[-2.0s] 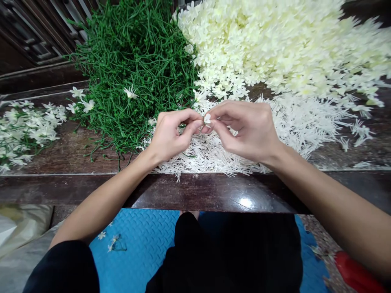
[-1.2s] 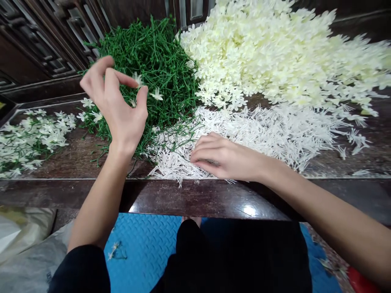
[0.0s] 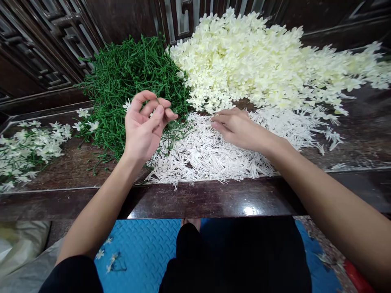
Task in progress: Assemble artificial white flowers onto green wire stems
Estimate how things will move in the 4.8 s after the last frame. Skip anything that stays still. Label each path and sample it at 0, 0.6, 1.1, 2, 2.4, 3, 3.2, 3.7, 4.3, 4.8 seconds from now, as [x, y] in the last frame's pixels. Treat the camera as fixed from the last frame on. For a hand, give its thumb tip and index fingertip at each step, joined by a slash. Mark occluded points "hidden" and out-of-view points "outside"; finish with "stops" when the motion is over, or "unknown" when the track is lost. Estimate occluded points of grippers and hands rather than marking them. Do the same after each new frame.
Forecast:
branched green wire stem: [170, 130] [196, 133] [189, 134] [191, 136] [193, 138] [195, 136] stops
small white blossom: hidden [205, 130] [194, 130] [194, 134] [195, 135] [198, 135] [198, 135] [196, 134] [197, 135] [197, 131]
left hand: [163, 104]/[159, 99] [199, 136]/[199, 124] [200, 137]/[196, 131] [198, 142]/[195, 136] [200, 147]/[195, 138] [200, 141]/[198, 135] [200, 140]/[199, 135] [199, 139]/[200, 132] [200, 138]/[202, 130] [196, 134]/[202, 128]
right hand: [212, 126]/[208, 129] [205, 133]/[205, 120] [206, 153]/[209, 148] [204, 142]/[203, 145] [202, 140]/[200, 142] [203, 138]/[203, 142] [202, 139]/[202, 143] [200, 138]/[204, 140] [201, 138]/[203, 143] [203, 136]/[205, 140]

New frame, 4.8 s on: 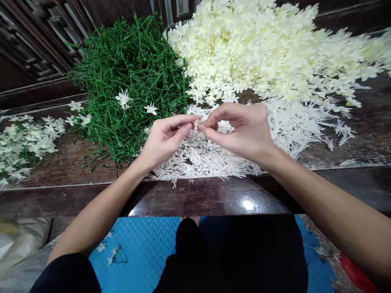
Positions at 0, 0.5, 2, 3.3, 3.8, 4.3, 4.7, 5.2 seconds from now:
left hand: [196, 128]/[201, 122] [199, 127]/[196, 123] [198, 130]/[195, 131] [196, 130]/[194, 132] [193, 128]/[195, 126] [194, 130]/[198, 130] [194, 128]/[198, 130] [195, 130]/[199, 136]
right hand: [203, 130]/[205, 135] [201, 130]/[203, 135] [194, 136]/[188, 127] [198, 136]/[201, 123] [201, 131]/[205, 124] [198, 130]/[203, 126] [201, 128]/[204, 124] [202, 133]/[209, 122]

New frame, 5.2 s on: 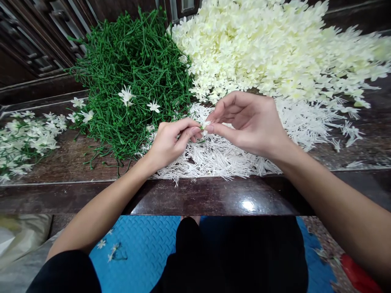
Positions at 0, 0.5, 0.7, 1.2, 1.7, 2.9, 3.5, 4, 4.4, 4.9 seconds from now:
branched green wire stem: [200, 131] [199, 133] [198, 133] [197, 134] [198, 134] [197, 128] [182, 126] [171, 113] [171, 118] [174, 120]
small white blossom: [206, 127] [204, 128] [204, 129] [204, 129] [204, 129] [202, 126] [187, 110] [175, 98] [176, 104] [177, 104]
left hand: [199, 128]/[203, 134] [199, 129]/[201, 137] [201, 129]/[201, 137] [205, 131]/[200, 139] [204, 131]/[199, 141] [196, 127]/[200, 130] [187, 114]/[191, 121] [190, 109]/[178, 113] [197, 125]/[181, 129] [204, 131]/[192, 121]
right hand: [206, 131]/[214, 120] [206, 133]/[221, 132] [206, 133]/[223, 135] [208, 130]/[228, 136] [210, 132]/[232, 144] [207, 131]/[199, 132] [220, 107]/[213, 102] [218, 113]/[216, 121] [222, 117]/[217, 118] [218, 112]/[213, 110]

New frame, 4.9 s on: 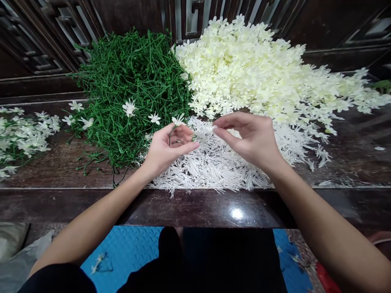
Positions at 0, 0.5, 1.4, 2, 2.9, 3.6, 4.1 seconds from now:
branched green wire stem: [174, 135] [178, 140] [185, 141] [192, 147] [188, 143] [189, 142] [184, 142]
small white blossom: [178, 120] [182, 127] [185, 132] [194, 142] [189, 135] [177, 125] [188, 128]
small white blossom: [213, 129] [196, 141] [200, 145] [203, 148] [203, 144] [208, 138] [206, 139]
left hand: [202, 148]/[191, 137] [200, 144]/[195, 139] [202, 146]/[199, 143] [207, 154]/[198, 155] [206, 150]/[190, 148] [190, 127]/[196, 139] [204, 153]/[195, 147]
right hand: [215, 131]/[210, 128] [208, 155]/[208, 154] [209, 152]/[209, 160] [207, 152]/[206, 159] [198, 154]/[197, 146] [204, 141]/[209, 144] [201, 146]/[207, 144]

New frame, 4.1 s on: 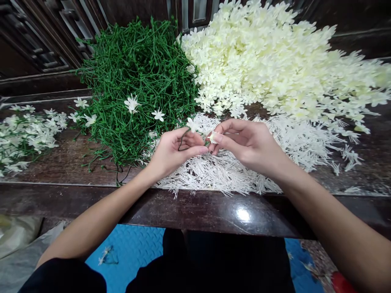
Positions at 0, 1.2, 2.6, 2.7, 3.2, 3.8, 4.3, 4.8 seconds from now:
branched green wire stem: [188, 140] [190, 145] [197, 144] [197, 140] [193, 139] [177, 138] hidden hidden
small white blossom: [193, 125] hidden hidden hidden hidden [171, 129] hidden hidden
small white blossom: [213, 138] [202, 143] [207, 142] [208, 137] [206, 135] [180, 142] hidden hidden
left hand: [210, 152]/[201, 146] [198, 146]/[201, 157] [206, 146]/[204, 156] [208, 145]/[205, 152] [206, 147]/[203, 150] [158, 116]/[169, 98] [185, 139]/[189, 132] [185, 128]/[194, 121]
right hand: [207, 144]/[214, 143] [211, 146]/[211, 154] [214, 146]/[207, 151] [213, 144]/[211, 147] [209, 146]/[205, 137] [214, 138]/[210, 139] [225, 127]/[223, 118] [219, 133]/[211, 123]

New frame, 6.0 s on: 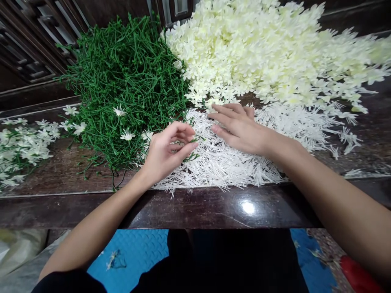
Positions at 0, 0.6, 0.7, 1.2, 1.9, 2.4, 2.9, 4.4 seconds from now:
branched green wire stem: [192, 146] [197, 150] [198, 150] stops
small white blossom: hidden [215, 116] [207, 124] [198, 137] [192, 134] [196, 134] [197, 135] [201, 138]
left hand: [197, 146]/[193, 137] [202, 151]/[194, 144] [205, 152]/[195, 143] [199, 142]/[195, 139] [195, 138]/[195, 133] [197, 139]/[194, 133] [199, 142]/[196, 134] [200, 147]/[195, 132]
right hand: [212, 126]/[206, 119] [216, 119]/[210, 118] [211, 128]/[208, 123] [204, 141]/[199, 138] [211, 128]/[207, 129] [199, 139]/[204, 138] [199, 140]/[204, 141] [198, 149]/[203, 148]

